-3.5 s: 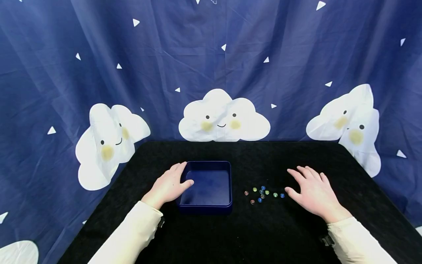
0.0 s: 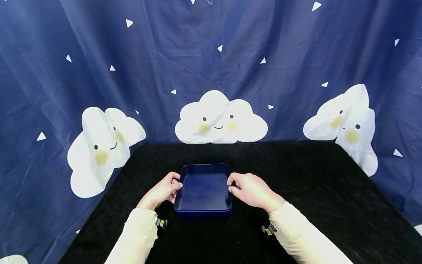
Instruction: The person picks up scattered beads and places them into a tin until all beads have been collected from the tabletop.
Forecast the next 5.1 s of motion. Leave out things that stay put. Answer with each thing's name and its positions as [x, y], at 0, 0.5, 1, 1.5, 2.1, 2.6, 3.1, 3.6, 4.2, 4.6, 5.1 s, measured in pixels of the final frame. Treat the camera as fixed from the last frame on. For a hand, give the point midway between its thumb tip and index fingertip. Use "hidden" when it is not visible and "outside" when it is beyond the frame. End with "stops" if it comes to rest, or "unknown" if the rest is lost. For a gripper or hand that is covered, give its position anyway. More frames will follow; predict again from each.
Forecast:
blue glass bead: [229, 187] [193, 180] stops
blue glass bead: [262, 189] [262, 189] [262, 189] [262, 189] [263, 190] [264, 192] [261, 188] [248, 187] [232, 188] [227, 188] [215, 182]
right hand: [229, 188] [230, 188] [242, 187] [259, 193] [263, 192] [266, 195] [263, 191] [249, 190] [232, 189] [227, 189] [231, 189]

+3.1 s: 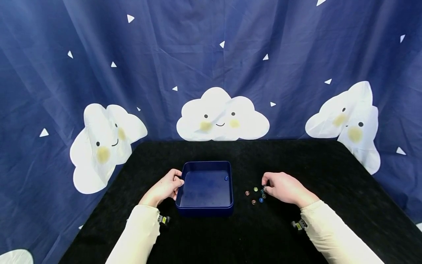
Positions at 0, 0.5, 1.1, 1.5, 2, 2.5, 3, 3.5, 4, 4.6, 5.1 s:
blue glass bead: [264, 186] [251, 185] [235, 185] [230, 186] [201, 174] stops
green glass bead: hidden hidden hidden hidden hidden hidden hidden [277, 195] [276, 195] [269, 191] [254, 187]
right hand: [265, 189] [251, 188] [234, 187] [229, 187] [233, 187] [245, 188] [264, 189] [277, 194] [276, 198] [270, 194] [254, 190]

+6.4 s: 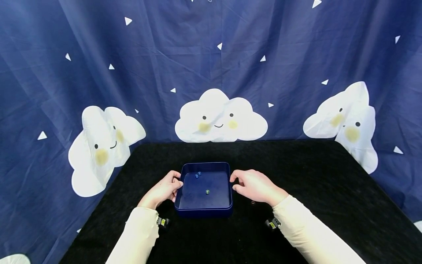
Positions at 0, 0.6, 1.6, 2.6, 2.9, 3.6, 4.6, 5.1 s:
dark glass bead: [263, 197] [263, 197] [263, 197] [264, 195] [258, 190] [244, 184] [196, 173] [196, 173]
right hand: [232, 186] [248, 186] [265, 195] [264, 197] [258, 191] [242, 186] [231, 184] [248, 185]

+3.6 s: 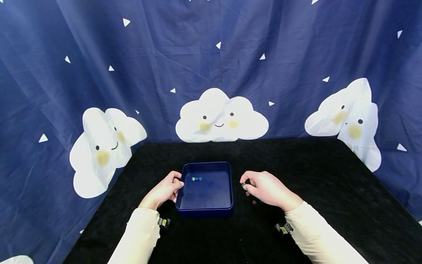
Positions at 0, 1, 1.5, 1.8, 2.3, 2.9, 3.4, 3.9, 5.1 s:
dark glass bead: [243, 184] [193, 174] stops
green glass bead: hidden hidden hidden hidden [271, 191] [271, 191] [268, 186] [259, 182] [192, 174]
right hand: [242, 186] [231, 184] [249, 184] [260, 181] [267, 186] [269, 193] [268, 189] [258, 184] [230, 184]

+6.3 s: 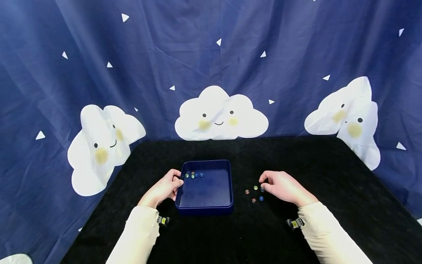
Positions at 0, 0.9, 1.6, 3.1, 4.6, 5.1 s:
pale blue glass bead: [262, 190] [262, 190] [257, 182] [202, 177] stops
right hand: [261, 186] [263, 193] [257, 183] [234, 183] [256, 189] [259, 194]

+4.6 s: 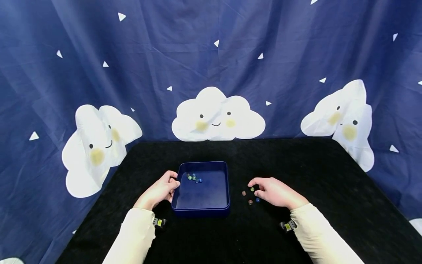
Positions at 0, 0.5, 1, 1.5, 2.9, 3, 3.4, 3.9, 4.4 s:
yellow-green glass bead: [252, 189] [257, 193] [257, 194] [250, 186] [216, 188] stops
right hand: [252, 191] [256, 195] [258, 195] [249, 188] [227, 183] [229, 183] [238, 183] [251, 185] [257, 195]

